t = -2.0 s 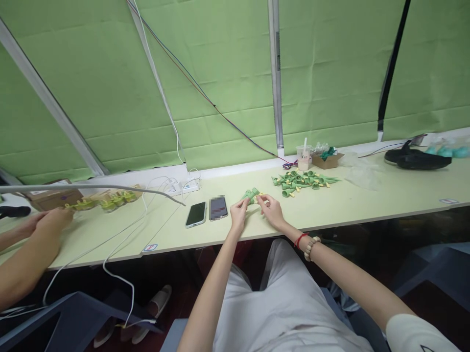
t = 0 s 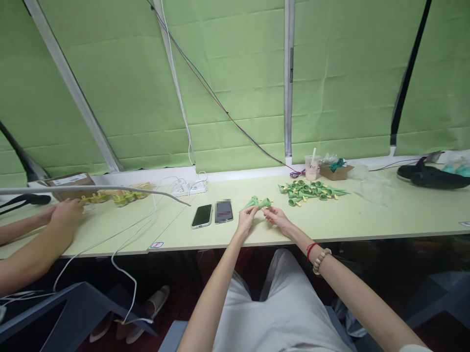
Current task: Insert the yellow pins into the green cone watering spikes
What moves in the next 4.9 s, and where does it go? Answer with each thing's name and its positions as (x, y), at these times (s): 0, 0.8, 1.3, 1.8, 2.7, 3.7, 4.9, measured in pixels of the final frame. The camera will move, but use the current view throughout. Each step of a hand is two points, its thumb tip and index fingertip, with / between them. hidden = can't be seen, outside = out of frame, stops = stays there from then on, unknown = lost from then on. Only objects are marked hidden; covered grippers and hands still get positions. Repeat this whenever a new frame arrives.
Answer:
green cone watering spike: (262, 203) (265, 204) (266, 202) (265, 203) (262, 201) (264, 203) (288, 187)
left hand: (259, 206)/(261, 207) (260, 207)/(261, 206) (261, 207)/(263, 205) (259, 207)/(262, 203) (256, 206)/(259, 203) (256, 206)/(259, 203) (251, 211)/(250, 208)
right hand: (261, 209)/(264, 214) (263, 209)/(264, 210) (265, 207)/(265, 210) (265, 208)/(265, 209) (265, 206)/(263, 209) (261, 210)/(265, 212) (289, 201)/(282, 193)

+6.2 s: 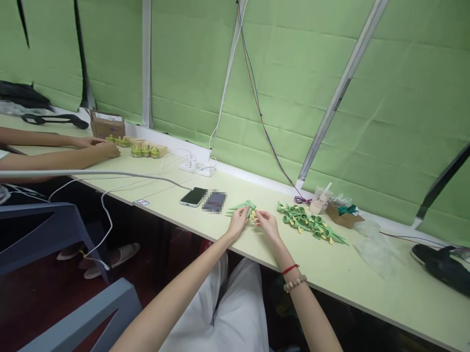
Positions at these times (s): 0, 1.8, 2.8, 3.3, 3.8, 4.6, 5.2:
green cone watering spike: (246, 206) hidden (250, 190) (247, 195) stops
small yellow pin: (255, 213) (261, 215) (253, 191) (250, 195) stops
right hand: (256, 209)/(256, 213) (262, 215)/(262, 219) (254, 189)/(254, 193) (250, 196)/(251, 198) stops

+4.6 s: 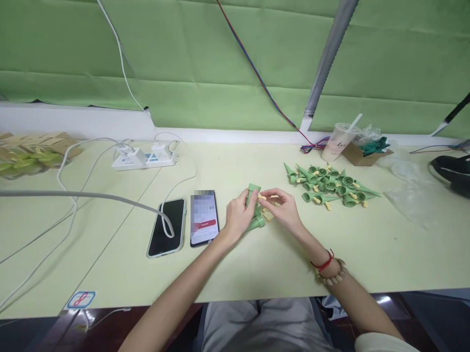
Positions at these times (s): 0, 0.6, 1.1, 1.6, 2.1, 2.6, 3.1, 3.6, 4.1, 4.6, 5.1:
green cone watering spike: (252, 194) (251, 193) (243, 191) (249, 193) (255, 196) (260, 201) (259, 200) (257, 194) (256, 191) (256, 196) (259, 193)
small yellow pin: (261, 198) (259, 197) (254, 195) (257, 199) (261, 203) (262, 214) (268, 206) (259, 202) (263, 197) (261, 202) (261, 202)
left hand: (257, 192)/(252, 206) (256, 190)/(251, 205) (247, 188)/(247, 202) unknown
right hand: (260, 198)/(260, 196) (258, 199)/(257, 196) (262, 199)/(260, 195) (260, 200)/(258, 198) (261, 206)/(266, 212) (260, 213)/(260, 221) (259, 212)/(268, 209) (260, 204)/(264, 206) (261, 203)/(265, 201) (260, 205)/(264, 208) (259, 203)/(262, 209)

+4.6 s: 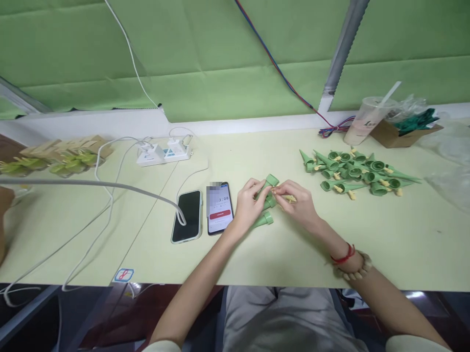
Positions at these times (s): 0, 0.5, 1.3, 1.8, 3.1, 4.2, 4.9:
right hand: (273, 194)/(278, 197) (272, 192)/(274, 198) (274, 194)/(270, 191) (267, 195)/(270, 197) (270, 195)/(271, 193) (272, 195)/(266, 197) (275, 189)/(268, 197)

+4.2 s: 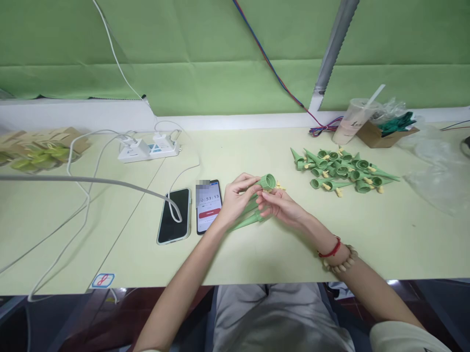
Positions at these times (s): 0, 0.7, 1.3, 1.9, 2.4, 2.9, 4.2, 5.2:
right hand: (263, 194)/(257, 196) (266, 188)/(259, 196) (260, 194)/(260, 200) (262, 192)/(264, 199) (272, 180)/(258, 195) (270, 196)/(264, 202) (263, 190)/(268, 194) (263, 191)/(268, 192)

